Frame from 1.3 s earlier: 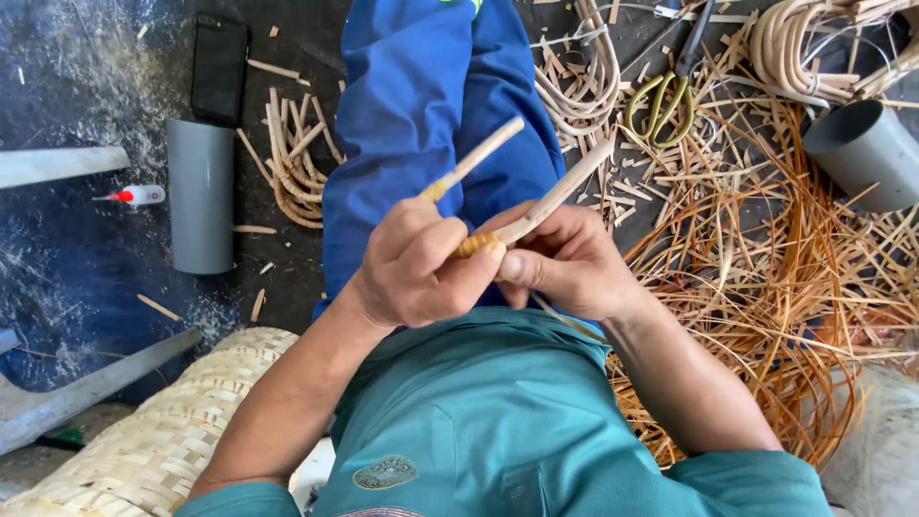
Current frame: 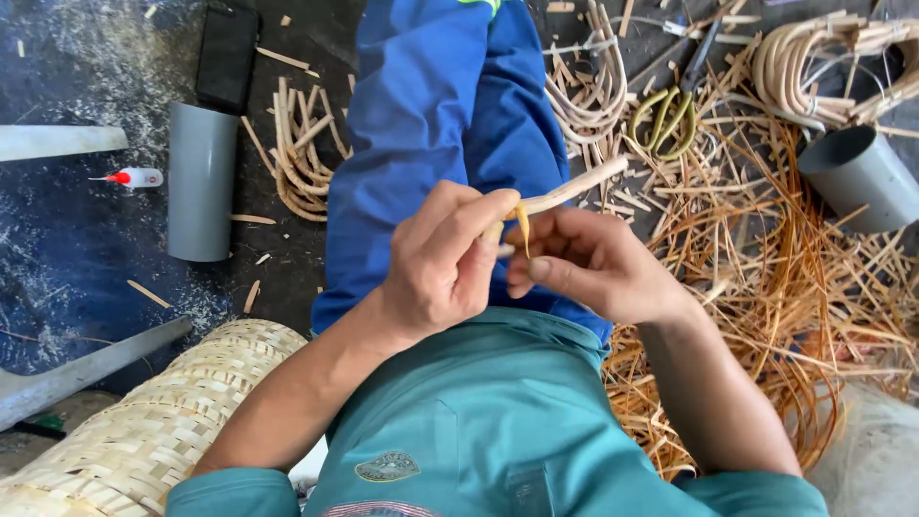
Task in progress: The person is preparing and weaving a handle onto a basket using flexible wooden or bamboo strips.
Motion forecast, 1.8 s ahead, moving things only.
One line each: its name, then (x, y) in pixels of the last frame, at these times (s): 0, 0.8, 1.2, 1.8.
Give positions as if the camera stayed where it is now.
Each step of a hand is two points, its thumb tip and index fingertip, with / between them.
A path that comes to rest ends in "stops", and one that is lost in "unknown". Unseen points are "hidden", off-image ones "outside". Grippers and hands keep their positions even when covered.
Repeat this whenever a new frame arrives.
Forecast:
U-shaped rattan handle, partly wrapped: (514, 211) (491, 255) (492, 220) (508, 253)
thin orange binding strip: (527, 244) (514, 239) (508, 237) hidden
left hand: (494, 216)/(507, 191) (491, 266)/(484, 245) (479, 229)/(487, 205) (504, 266)/(510, 235)
right hand: (532, 268)/(518, 247) (514, 260)/(506, 222) (518, 252)/(508, 244) (545, 275)/(548, 258)

